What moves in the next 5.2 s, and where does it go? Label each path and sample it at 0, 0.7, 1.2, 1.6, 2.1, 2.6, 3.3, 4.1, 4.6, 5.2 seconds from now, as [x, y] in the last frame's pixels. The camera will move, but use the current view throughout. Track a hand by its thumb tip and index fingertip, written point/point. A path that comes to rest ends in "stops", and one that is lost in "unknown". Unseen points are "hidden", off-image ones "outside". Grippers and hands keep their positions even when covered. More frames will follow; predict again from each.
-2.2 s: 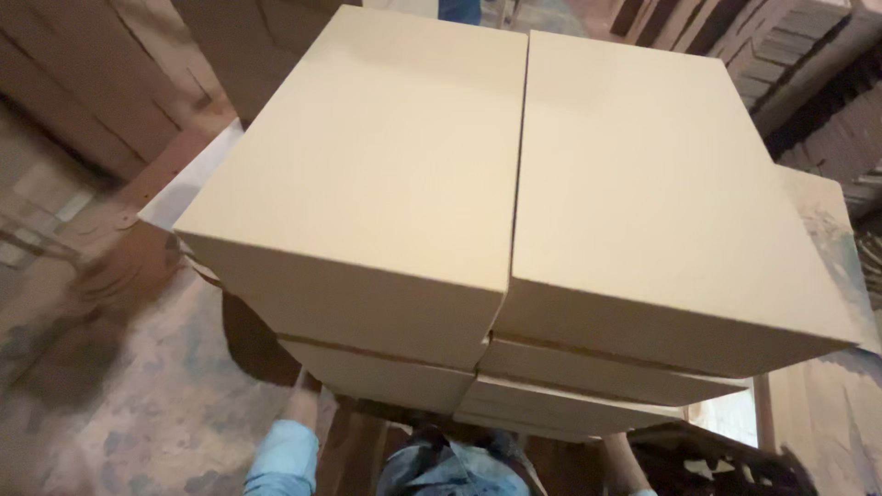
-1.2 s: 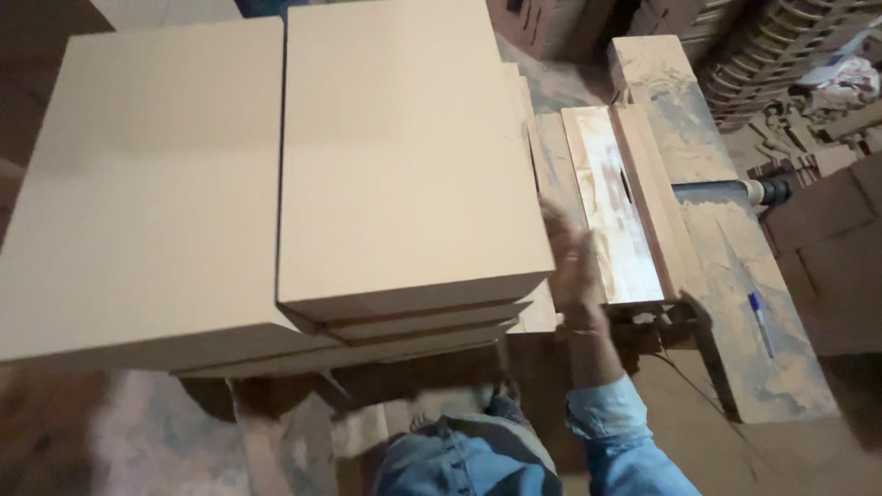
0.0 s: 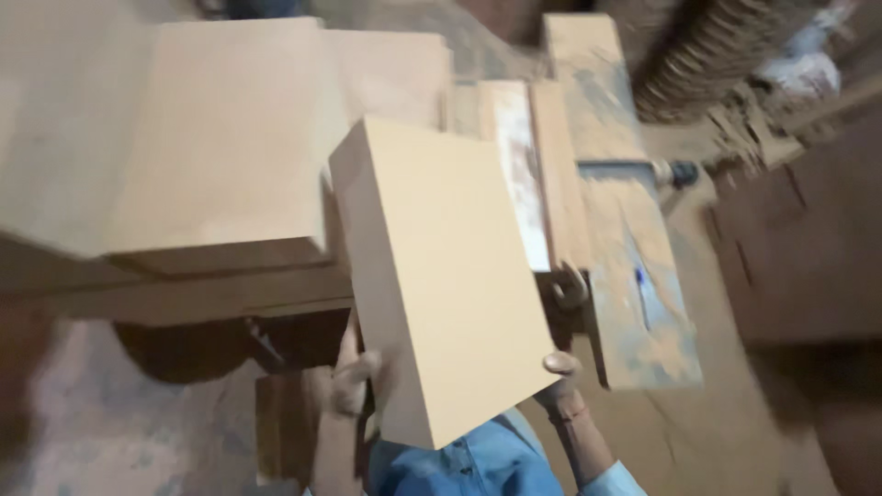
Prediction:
pale wooden box: [441, 276] [557, 261] [575, 199] [564, 134] [552, 81] [547, 57] [601, 170] [584, 138] [573, 72] [564, 37]
left hand: [358, 360]/[375, 304] [545, 317]/[519, 269] [559, 280]/[538, 239] [555, 214]/[536, 181] [541, 125]/[528, 105] [531, 85]/[522, 74] [552, 278]/[536, 224] [552, 257]/[538, 209] [542, 188]/[528, 147] [538, 140]/[528, 100]
right hand: [549, 355]/[511, 328] [565, 325]/[536, 322] [544, 304]/[616, 266] [540, 230]/[598, 190] [527, 140]/[582, 101] [524, 88]/[574, 52] [546, 291]/[611, 276] [566, 187]/[617, 127] [554, 107]/[603, 50] [552, 51]/[591, 1]

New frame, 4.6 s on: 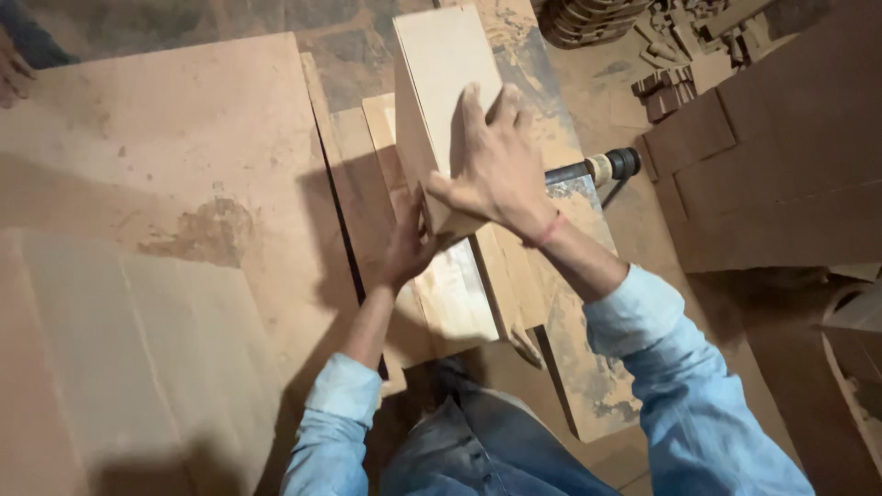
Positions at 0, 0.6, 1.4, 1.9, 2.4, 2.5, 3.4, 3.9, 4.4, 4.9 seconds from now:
pale wooden box: [445, 117] [422, 35] [514, 311] [503, 307] [473, 216] [463, 184] [409, 34] [434, 175] [519, 288] [495, 247]
left hand: [452, 233]/[420, 183] [430, 155]/[403, 103] [528, 397]/[486, 322] [509, 393]/[477, 313] [481, 310]/[455, 239] [471, 279]/[445, 212] [406, 95]/[390, 66] [455, 266]/[434, 232] [512, 380]/[461, 311] [505, 339]/[458, 276]
right hand: [434, 177]/[479, 80] [408, 77]/outside [506, 422]/[550, 385] [537, 443]/[597, 388] [477, 324]/[522, 251] [468, 294]/[512, 221] [398, 105]/[445, 35] [432, 291]/[495, 238] [543, 406]/[580, 347] [496, 341]/[564, 242]

